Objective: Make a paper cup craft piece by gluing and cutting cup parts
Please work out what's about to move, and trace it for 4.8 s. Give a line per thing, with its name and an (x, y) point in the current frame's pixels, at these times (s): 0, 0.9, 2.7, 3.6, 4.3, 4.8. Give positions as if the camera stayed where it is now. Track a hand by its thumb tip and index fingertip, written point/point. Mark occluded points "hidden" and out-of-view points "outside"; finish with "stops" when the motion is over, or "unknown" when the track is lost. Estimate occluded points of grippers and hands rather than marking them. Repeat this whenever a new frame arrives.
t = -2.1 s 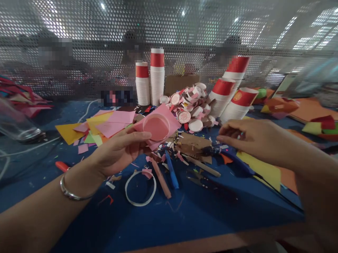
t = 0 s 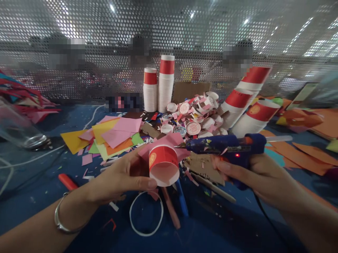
blue hot glue gun: (232, 148) (229, 151) (233, 146) (228, 150) (227, 146) (222, 148)
cut red paper cup section: (164, 164) (165, 168) (129, 141) (129, 141) (145, 152) hidden
pink paper square: (165, 145) (166, 146) (127, 143) (127, 143) (156, 150) (186, 168)
white cup rim ring: (146, 214) (146, 214) (146, 214) (131, 151) (133, 185) (144, 188)
left hand: (158, 186)/(168, 155) (160, 190)/(172, 153) (140, 176)/(135, 170) (127, 141)/(120, 146) (129, 164)/(128, 166) unknown
right hand: (217, 167)/(226, 179) (213, 169)/(231, 182) (213, 158)/(226, 173) (212, 162)/(225, 174) (210, 158)/(219, 173) (198, 168)/(204, 170)

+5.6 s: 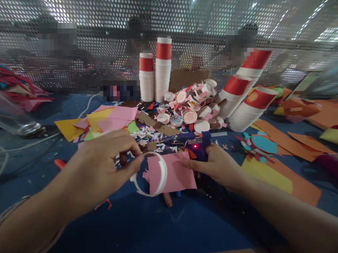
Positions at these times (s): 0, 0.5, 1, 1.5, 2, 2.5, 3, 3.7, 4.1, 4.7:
blue hot glue gun: (194, 142) (192, 143) (193, 143) (192, 144) (190, 145) (196, 138) (191, 143) (202, 135) (205, 133) (204, 136)
pink paper square: (172, 173) (173, 176) (169, 178) (168, 179) (169, 180) (170, 172) (169, 175) (170, 167) (171, 163) (168, 165)
white cup rim ring: (151, 174) (168, 173) (164, 178) (162, 178) (164, 180) (157, 176) (160, 177) (168, 165) (168, 163) (166, 163)
left hand: (141, 155)/(137, 159) (157, 161)/(154, 165) (159, 165)/(155, 160) (151, 163)/(140, 165) (147, 160)/(143, 168) (151, 160)/(150, 156) (151, 166)/(141, 174) (138, 139)/(141, 131) (171, 167)/(173, 153) (175, 173)/(172, 156)
right hand: (179, 161)/(197, 164) (178, 161)/(193, 164) (179, 159)/(186, 162) (182, 160)/(186, 160) (181, 161)/(184, 160) (182, 156)/(186, 156) (180, 160)/(185, 160) (184, 153)/(188, 154) (185, 150)/(188, 152) (185, 152)/(185, 152)

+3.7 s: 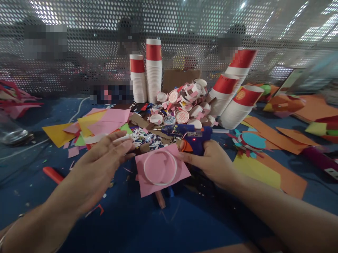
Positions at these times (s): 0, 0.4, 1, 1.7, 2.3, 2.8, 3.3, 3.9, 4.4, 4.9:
blue hot glue gun: (193, 135) (195, 133) (194, 136) (195, 136) (192, 138) (197, 142) stops
pink paper square: (162, 169) (162, 166) (159, 167) (157, 168) (158, 173) (151, 167) (144, 162) (142, 160) (142, 159) (144, 155)
white cup rim ring: (160, 167) (160, 165) (158, 166) (157, 168) (157, 172) (149, 166) (143, 160) (142, 159) (141, 159) (145, 155)
left hand: (128, 143)/(132, 134) (161, 169)/(164, 155) (165, 175)/(164, 158) (165, 186)/(165, 166) (154, 163)/(161, 166) (147, 153)/(152, 152) (140, 148)/(145, 152) (137, 146)/(144, 152) (139, 145)/(144, 151) (146, 155)/(147, 155)
right hand: (175, 154)/(180, 155) (177, 151)/(180, 153) (177, 153)/(177, 153) (176, 152)/(179, 156) (176, 156)/(182, 161) (181, 153)/(188, 164) (182, 156)/(194, 173) (181, 156)/(198, 175) (182, 156)/(191, 170) (183, 153)/(196, 169)

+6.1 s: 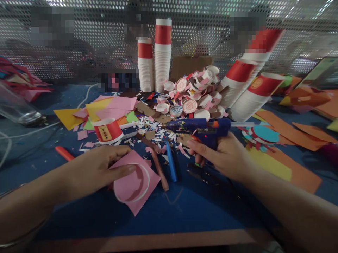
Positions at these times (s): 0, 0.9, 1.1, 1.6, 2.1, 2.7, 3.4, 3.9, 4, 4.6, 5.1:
blue hot glue gun: (204, 129) (202, 144) (190, 161) (159, 169) (154, 170) (149, 167) (147, 169) (148, 170) (148, 170) (147, 166) (149, 159)
pink paper square: (135, 182) (136, 185) (136, 186) stops
left hand: (136, 169)/(132, 171) (132, 199)/(142, 168) (132, 198)/(141, 167) (133, 203)/(139, 169) (133, 200)/(137, 168) (128, 205)/(133, 170) (131, 203)/(132, 171) (130, 203)/(137, 169) (129, 204)/(137, 168) (131, 203)/(135, 169) (130, 199)/(134, 168)
right hand: (186, 141)/(191, 152) (181, 159)/(187, 163) (172, 178)/(169, 174) (149, 184)/(146, 176) (145, 186)/(152, 181) (139, 186)/(140, 175) (135, 184)/(164, 199) (139, 189)/(170, 199) (139, 188)/(172, 201) (137, 184)/(164, 196) (138, 176)/(164, 193)

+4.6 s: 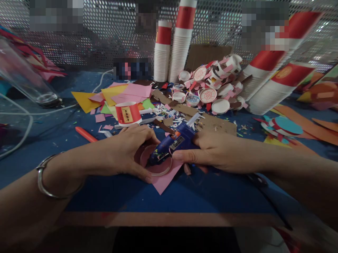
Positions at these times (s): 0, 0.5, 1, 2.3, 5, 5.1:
blue hot glue gun: (173, 144) (176, 137) (179, 143) hidden (171, 142) (168, 139)
right hand: (168, 157)/(189, 175) (167, 151)/(190, 172) (171, 156)/(178, 159) unknown

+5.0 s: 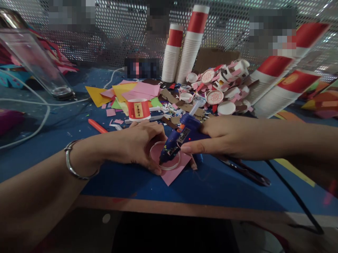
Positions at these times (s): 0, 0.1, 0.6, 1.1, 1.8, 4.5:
blue hot glue gun: (181, 136) (178, 133) (180, 125) (183, 131) (182, 135) hidden
right hand: (182, 141)/(205, 154) (175, 145)/(204, 157) (174, 139)/(192, 145) (183, 143)/(189, 143) (178, 147)/(189, 150) unknown

